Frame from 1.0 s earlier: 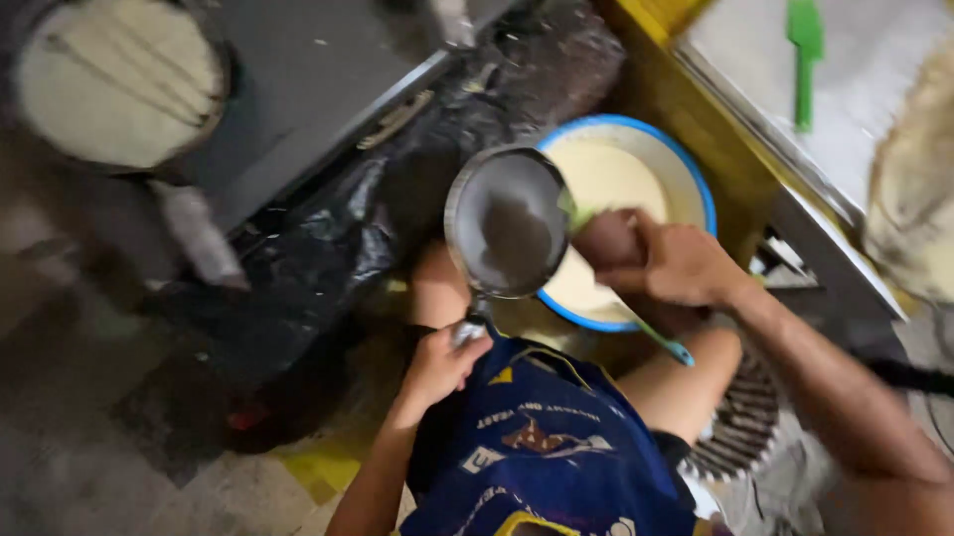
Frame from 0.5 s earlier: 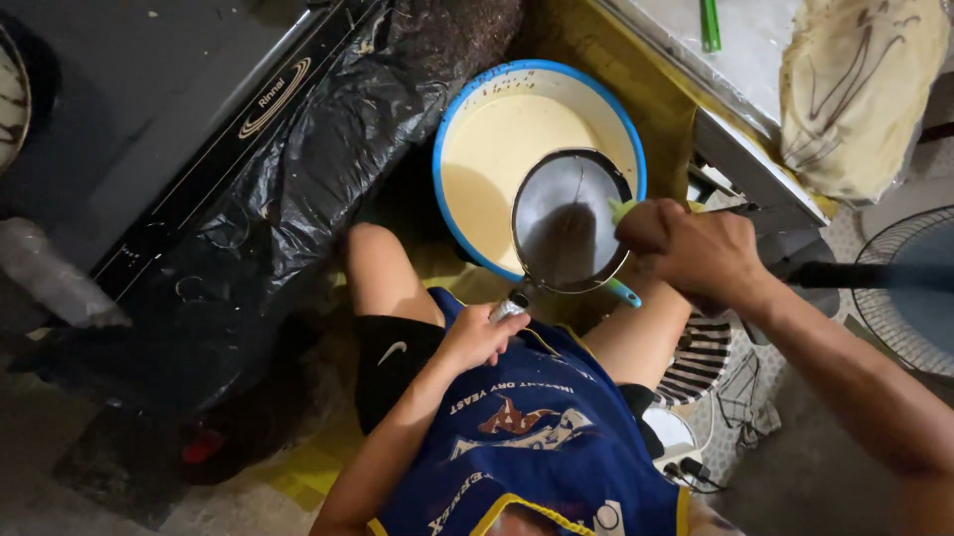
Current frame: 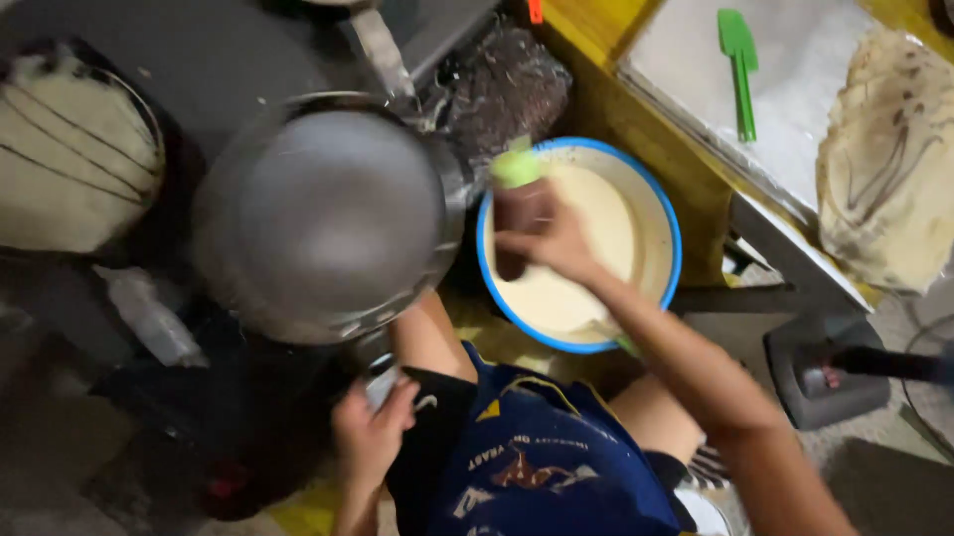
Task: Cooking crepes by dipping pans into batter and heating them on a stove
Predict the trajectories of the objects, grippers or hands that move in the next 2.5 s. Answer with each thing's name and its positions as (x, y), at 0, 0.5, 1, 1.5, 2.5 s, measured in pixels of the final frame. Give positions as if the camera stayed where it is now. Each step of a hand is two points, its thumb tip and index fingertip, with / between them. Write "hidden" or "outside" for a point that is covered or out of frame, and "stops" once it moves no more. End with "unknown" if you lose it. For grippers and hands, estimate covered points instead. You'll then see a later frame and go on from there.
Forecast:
dark crepe pan: (328, 220) (418, 250) (540, 262) (561, 240) (550, 204)
chocolate squeeze bottle with green cap: (517, 211) (361, 179) stops
metal ladle with green handle: (614, 335) (655, 314) (674, 303) (668, 307) (649, 289)
left hand: (409, 388)/(402, 394) (428, 416)/(418, 427) (488, 345)/(457, 353) (503, 303)/(484, 320) (539, 327)/(535, 344)
right hand: (493, 239)/(518, 196) (532, 313)/(542, 274) (701, 330)/(701, 325) (722, 356)/(724, 322) (719, 349)/(703, 320)

